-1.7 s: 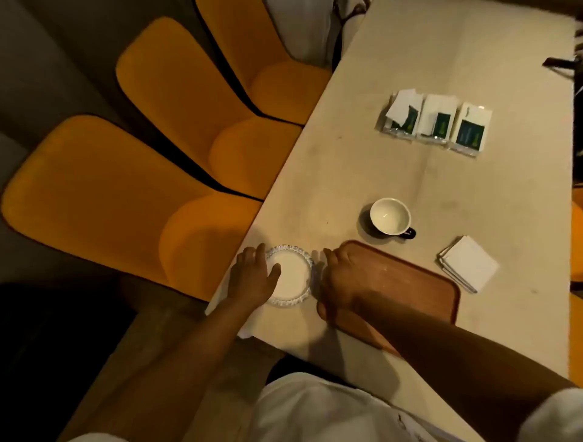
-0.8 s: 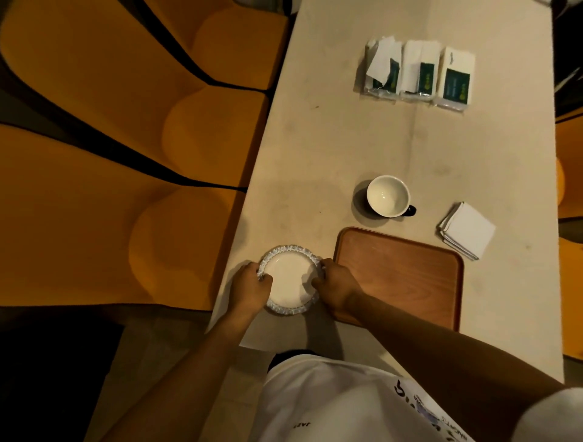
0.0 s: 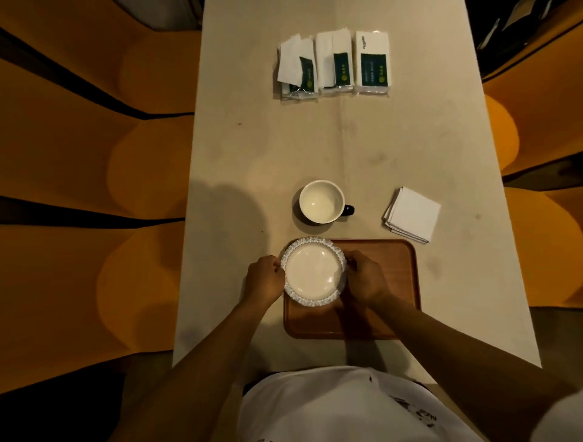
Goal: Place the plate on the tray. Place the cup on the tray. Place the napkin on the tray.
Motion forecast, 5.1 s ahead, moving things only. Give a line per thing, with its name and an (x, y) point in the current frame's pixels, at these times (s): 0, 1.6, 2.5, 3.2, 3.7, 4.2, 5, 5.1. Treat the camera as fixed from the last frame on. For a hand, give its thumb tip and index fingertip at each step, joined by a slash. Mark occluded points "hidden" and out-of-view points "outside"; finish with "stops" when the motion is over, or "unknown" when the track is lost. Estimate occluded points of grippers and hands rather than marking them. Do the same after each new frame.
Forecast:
black cup with white interior: (322, 202) (322, 202) (400, 259) stops
folded white napkin stack: (414, 215) (414, 215) (414, 215) (414, 215) (414, 215) (414, 215) (413, 201) (416, 199)
left hand: (277, 270)/(282, 271) (316, 188)/(313, 195) (381, 248)/(379, 247) (381, 247)/(379, 247) (378, 246)/(372, 247) (384, 202)/(382, 209) (400, 205)/(393, 203) (401, 205)/(396, 205)
right hand: (344, 263)/(340, 256) (342, 194)/(336, 188) (429, 251)/(412, 237) (428, 246)/(412, 237) (424, 246)/(408, 236) (452, 228)/(444, 233) (431, 199)/(430, 199) (436, 199)/(433, 198)

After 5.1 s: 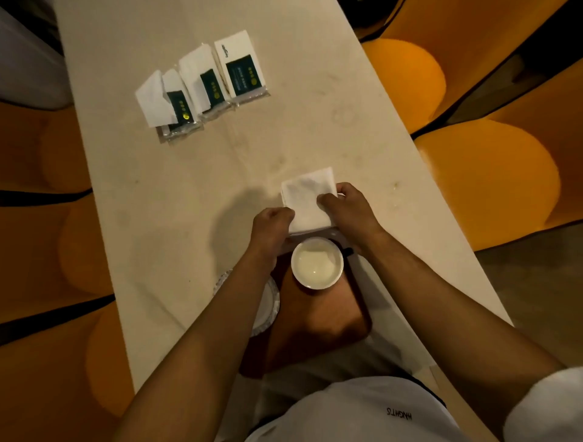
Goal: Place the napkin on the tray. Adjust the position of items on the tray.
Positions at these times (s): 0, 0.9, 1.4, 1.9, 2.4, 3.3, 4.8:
white plate with patterned rim: (261, 306) (261, 306) (261, 306) (261, 306) (261, 306) (241, 305) (247, 334)
folded white napkin stack: (310, 200) (322, 329) (336, 314) (334, 316) (334, 320) (329, 326) (329, 326)
left hand: (293, 214)/(294, 213) (302, 346)/(300, 327) (316, 326)/(311, 312) (319, 327)/(303, 306) (322, 332)/(310, 301) (232, 330)/(227, 324) (222, 342)/(225, 334)
right hand: (322, 196)/(324, 194) (346, 324)/(344, 319) (363, 308)/(356, 295) (360, 312)/(355, 293) (362, 322)/(357, 301) (272, 312)/(271, 297) (281, 326)/(280, 316)

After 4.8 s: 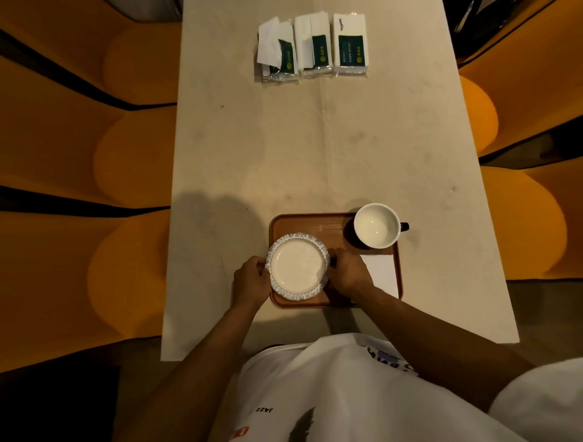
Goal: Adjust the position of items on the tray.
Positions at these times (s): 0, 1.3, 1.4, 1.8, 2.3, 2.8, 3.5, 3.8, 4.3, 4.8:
white plate with patterned rim: (298, 266) (309, 278) stops
black cup with white interior: (376, 226) (376, 226) (376, 226) (375, 226) (367, 228) (338, 226) stops
left hand: (266, 269)/(267, 265) (304, 235)/(305, 234) (332, 226)/(331, 223) (357, 220)/(358, 213) (345, 223)/(346, 214) (316, 225)/(317, 215) (309, 224)/(308, 226) (318, 254)/(325, 268) (357, 282)/(352, 275) (360, 283)/(355, 293)
right hand: (325, 271)/(325, 263) (389, 222)/(389, 213) (407, 216)/(410, 204) (398, 225)/(395, 211) (392, 227)/(387, 210) (366, 226)/(356, 209) (371, 220)/(364, 209) (405, 259)/(399, 254) (401, 283)/(396, 282) (387, 269)/(383, 265)

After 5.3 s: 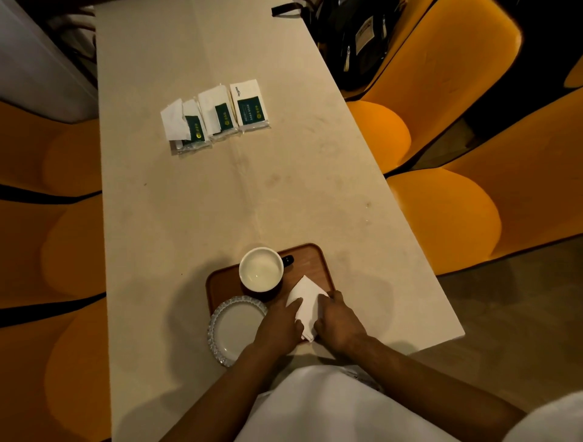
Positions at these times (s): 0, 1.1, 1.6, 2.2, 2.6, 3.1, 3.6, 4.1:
left hand: (301, 317)/(298, 295) (306, 321)/(302, 297) (310, 325)/(300, 295) (314, 330)/(300, 292) (315, 329)/(301, 293) (304, 335)/(296, 298) (277, 336)/(259, 309) (270, 344)/(245, 318)
right hand: (316, 321)/(319, 299) (307, 303)/(307, 297) (315, 331)/(311, 291) (314, 325)/(310, 286) (317, 326)/(311, 288) (318, 324)/(313, 289) (307, 320)/(310, 291) (288, 344)/(294, 310)

